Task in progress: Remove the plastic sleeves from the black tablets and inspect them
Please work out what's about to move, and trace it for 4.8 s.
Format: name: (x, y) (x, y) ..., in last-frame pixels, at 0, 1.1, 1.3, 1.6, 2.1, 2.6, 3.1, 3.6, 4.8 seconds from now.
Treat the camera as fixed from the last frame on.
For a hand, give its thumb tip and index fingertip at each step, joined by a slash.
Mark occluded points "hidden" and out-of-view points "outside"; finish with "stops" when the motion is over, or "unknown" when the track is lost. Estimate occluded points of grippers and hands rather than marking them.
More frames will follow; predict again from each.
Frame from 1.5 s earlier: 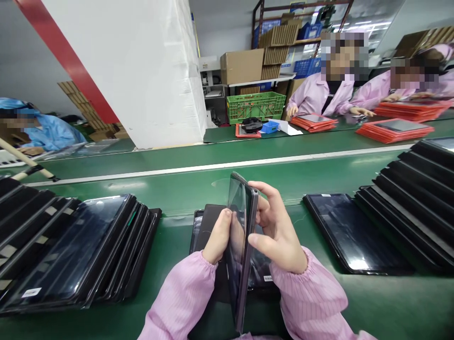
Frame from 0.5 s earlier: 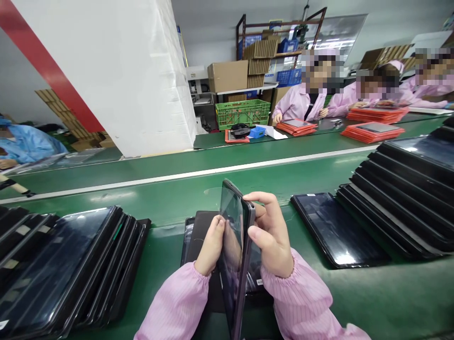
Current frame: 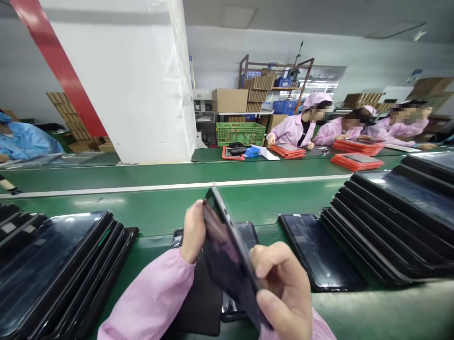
black tablet with gray back: (231, 260) (221, 240) (224, 244) (229, 249) (218, 251) (199, 240) (200, 246) (203, 262) (206, 268)
clear plastic sleeve: (227, 260) (221, 240) (220, 243) (225, 249) (217, 256) (198, 241) (200, 246) (203, 262) (206, 268)
left hand: (200, 200)/(207, 217) (211, 180)/(211, 200) (214, 183)/(213, 202) (218, 186)/(216, 204) (190, 187)/(199, 195) (178, 177)/(188, 192) (182, 179)/(192, 194) (185, 190)/(199, 202) unknown
right hand: (245, 282)/(247, 275) (228, 222)/(228, 228) (230, 230)/(227, 229) (229, 238)/(229, 219) (224, 278)/(217, 248) (214, 296)/(212, 285) (217, 286)/(215, 292) (214, 290)/(214, 294) (210, 248)/(206, 237)

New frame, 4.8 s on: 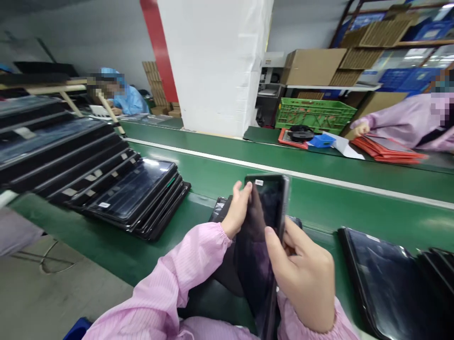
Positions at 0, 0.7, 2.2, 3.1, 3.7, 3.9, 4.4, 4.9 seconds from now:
black tablet with gray back: (260, 247) (253, 237) (252, 200) (258, 236) (258, 269) (251, 258) (246, 214) (254, 217)
clear plastic sleeve: (260, 247) (253, 237) (252, 200) (258, 236) (256, 268) (251, 258) (245, 213) (188, 218)
right hand: (270, 230)/(265, 218) (256, 272)/(282, 288) (286, 239)/(275, 214) (270, 279)/(262, 269) (298, 242)/(270, 256) (291, 261)/(273, 245) (278, 230)/(279, 227) (191, 256)/(189, 267)

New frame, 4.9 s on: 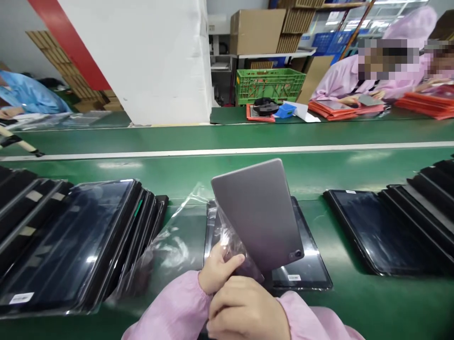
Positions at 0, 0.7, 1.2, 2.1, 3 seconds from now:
black tablet with gray back: (259, 217) (256, 214) (278, 248) (240, 248) (281, 249)
clear plastic sleeve: (181, 255) (206, 209) (278, 248) (240, 248) (281, 249)
black foam pad: hidden hidden (233, 249) (283, 252) (342, 330)
left hand: (245, 253)/(243, 239) (240, 252)/(235, 234) (242, 255)/(238, 237) (213, 237)/(227, 244) (267, 228)/(275, 231)
right hand: (208, 324)/(209, 333) (236, 278)/(232, 283) (299, 245)/(285, 231) (217, 297)/(222, 259) (312, 256)/(309, 235)

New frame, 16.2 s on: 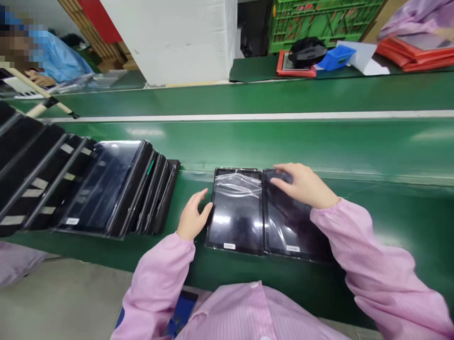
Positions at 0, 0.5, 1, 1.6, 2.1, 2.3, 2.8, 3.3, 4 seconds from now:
black tablet in wrinkled sleeve: (237, 211) (238, 211) (237, 206) (238, 206) (237, 204) (236, 206) (237, 212) (237, 214) (238, 220)
black tablet in smooth sleeve: (298, 217) (290, 205) (290, 205) (290, 205) (290, 205) (294, 210) (295, 219) (298, 224) (288, 223)
left hand: (210, 202)/(208, 189) (225, 181)/(225, 184) (228, 176)/(229, 174) (227, 167)/(226, 161) (222, 215)/(225, 204) (210, 232)/(201, 213) (214, 243)/(205, 224) (209, 257)/(209, 231) (213, 250)/(206, 233)
right hand: (271, 178)/(272, 167) (248, 194)/(244, 180) (239, 173)/(240, 175) (244, 178)/(242, 168) (285, 173)/(284, 163) (297, 180)/(303, 166) (296, 186)/(299, 176) (300, 190)/(304, 181) (252, 180)/(252, 180)

